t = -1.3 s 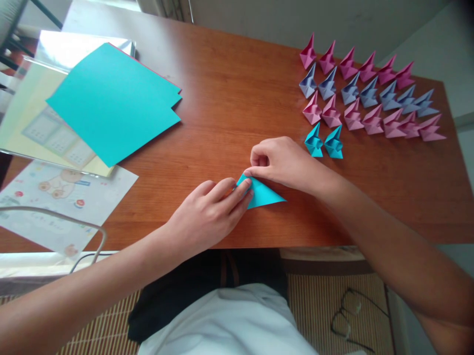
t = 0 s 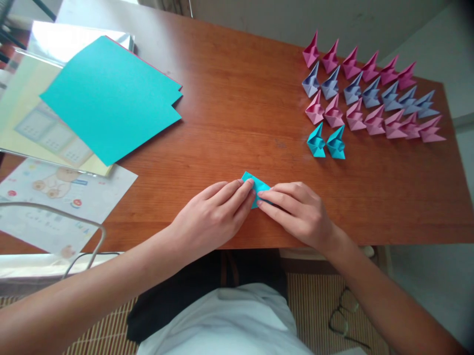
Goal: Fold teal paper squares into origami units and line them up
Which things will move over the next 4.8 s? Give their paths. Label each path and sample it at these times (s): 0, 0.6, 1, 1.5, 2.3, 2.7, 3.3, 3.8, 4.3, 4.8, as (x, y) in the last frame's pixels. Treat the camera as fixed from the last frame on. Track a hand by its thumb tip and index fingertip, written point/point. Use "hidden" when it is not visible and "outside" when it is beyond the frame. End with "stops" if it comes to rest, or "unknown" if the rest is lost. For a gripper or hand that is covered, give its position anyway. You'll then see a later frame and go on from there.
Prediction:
folded teal paper square: (256, 191) (256, 192) (258, 193) (258, 193) (257, 194) (255, 195) (253, 193) (254, 172) (251, 163) (248, 170)
left hand: (244, 208)/(256, 194) (245, 207)/(256, 192) (245, 208)/(256, 193) (243, 209)/(255, 194) (240, 204)/(253, 194) (248, 191)/(254, 188) (257, 178)/(238, 193) (239, 155)/(233, 176) (242, 163)/(237, 147) (263, 192)/(253, 158)
right hand: (269, 209)/(256, 210) (269, 209)/(256, 212) (268, 182)/(262, 186) (255, 174)/(267, 177) (279, 187)/(289, 191) (273, 197)/(280, 201) (282, 184)/(285, 185) (291, 172)/(278, 164) (262, 170)/(258, 164) (256, 177)/(253, 169)

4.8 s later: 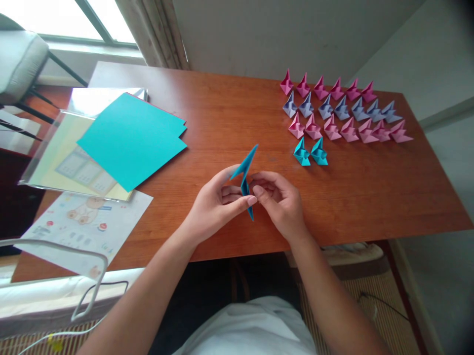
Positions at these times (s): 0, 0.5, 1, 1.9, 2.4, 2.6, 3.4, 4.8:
folded teal paper square: (246, 182) (239, 179) (232, 175) (234, 173) (236, 173) (237, 174) (239, 176) (249, 182)
left hand: (260, 199)/(250, 172) (253, 194)/(253, 178) (247, 188)/(241, 165) (252, 190)/(240, 161) (250, 188)/(240, 161) (250, 189)/(240, 162) (250, 190)/(242, 162) (255, 201)/(254, 165)
right hand: (253, 188)/(250, 181) (248, 190)/(248, 178) (241, 199)/(242, 181) (246, 195)/(247, 174) (250, 194)/(250, 172) (248, 195)/(250, 171) (251, 193)/(252, 170) (250, 195)/(256, 169)

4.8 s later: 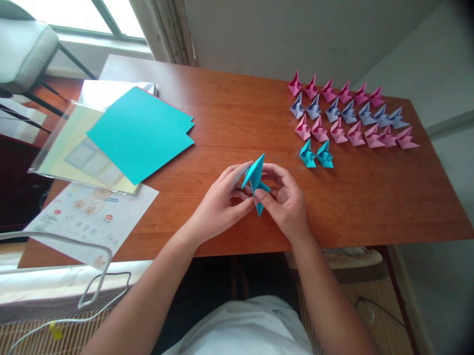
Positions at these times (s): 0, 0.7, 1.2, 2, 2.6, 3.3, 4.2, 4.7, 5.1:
folded teal paper square: (256, 180) (258, 186) (256, 190) (257, 189) (263, 189) (257, 200) (251, 190) (249, 187) (243, 184)
left hand: (260, 199)/(261, 164) (252, 197)/(259, 166) (245, 187)/(253, 170) (250, 187)/(255, 170) (249, 198)/(263, 171) (258, 191)/(262, 183) (253, 190)/(251, 173) (252, 189)/(247, 170) (243, 176)/(239, 161)
right hand: (255, 193)/(262, 168) (274, 184)/(269, 171) (267, 185)/(261, 177) (265, 185)/(262, 175) (265, 182)/(261, 168) (258, 191)/(252, 172) (257, 189)/(265, 162) (275, 175)/(267, 171) (273, 177)/(263, 169)

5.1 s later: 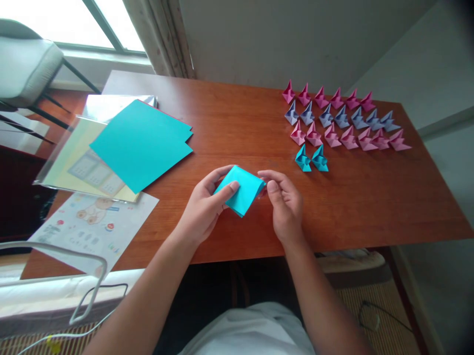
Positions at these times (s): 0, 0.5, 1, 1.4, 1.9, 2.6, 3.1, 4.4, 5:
folded teal paper square: (241, 190) (245, 192) (249, 193) (250, 194) (255, 203) (259, 203) (258, 201) (261, 202) (257, 205)
left hand: (240, 183)/(237, 168) (251, 193)/(246, 176) (251, 194)/(248, 186) (249, 193)/(249, 190) (255, 197)/(252, 202) (248, 193)/(245, 200) (245, 192)/(243, 198) (252, 200)/(250, 202) (253, 199)/(250, 203)
right hand: (269, 183)/(259, 175) (258, 186)/(257, 173) (259, 188)/(260, 180) (259, 189)/(260, 179) (256, 190)/(256, 190) (261, 187)/(262, 187) (268, 186)/(266, 180) (261, 191)/(258, 194) (257, 191)/(255, 191)

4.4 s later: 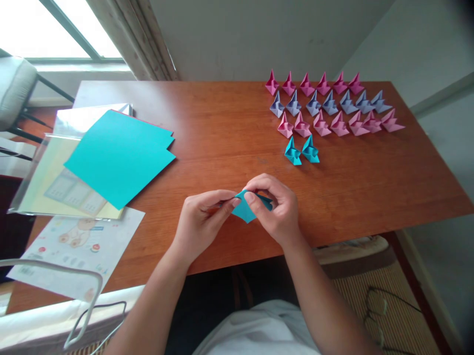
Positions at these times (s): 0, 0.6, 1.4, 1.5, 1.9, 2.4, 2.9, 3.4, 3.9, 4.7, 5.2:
folded teal paper square: (249, 205) (245, 209) (247, 205) (246, 203) (243, 198) (245, 198) (242, 202) (237, 201) stops
left hand: (240, 204)/(239, 206) (241, 202)/(239, 207) (239, 200)/(236, 208) (237, 199)/(236, 205) (234, 196)/(234, 200) (234, 195)/(235, 200) (235, 196)/(232, 207) (229, 191)/(228, 204) (235, 197)/(232, 201) (237, 199)/(233, 205) (228, 192)/(227, 199)
right hand: (246, 194)/(244, 198) (243, 194)/(241, 195) (250, 186)/(249, 185) (250, 187)/(248, 183) (242, 192)/(244, 184) (242, 193)/(245, 184) (238, 194)/(236, 189) (236, 200)/(233, 181) (239, 200)/(236, 184) (248, 198)/(245, 194) (264, 182)/(247, 183)

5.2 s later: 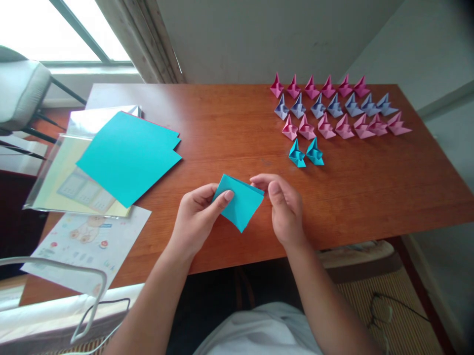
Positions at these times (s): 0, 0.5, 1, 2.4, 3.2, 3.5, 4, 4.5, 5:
folded teal paper square: (238, 201) (230, 195) (245, 210) (241, 197) (244, 190) (243, 193) (242, 201) (237, 207) (250, 211)
left hand: (233, 193)/(232, 200) (229, 187)/(224, 201) (243, 202)/(230, 218) (231, 189)/(231, 202) (229, 187)/(233, 184) (219, 180)/(228, 181) (232, 194)/(230, 189) (241, 198)/(237, 200) (243, 202)/(244, 202)
right hand: (269, 184)/(252, 184) (244, 194)/(238, 181) (244, 187)/(243, 195) (255, 189)/(252, 193) (261, 181)/(258, 182) (260, 184)/(257, 184) (256, 192)/(253, 191) (251, 200)/(247, 200) (256, 187)/(254, 190)

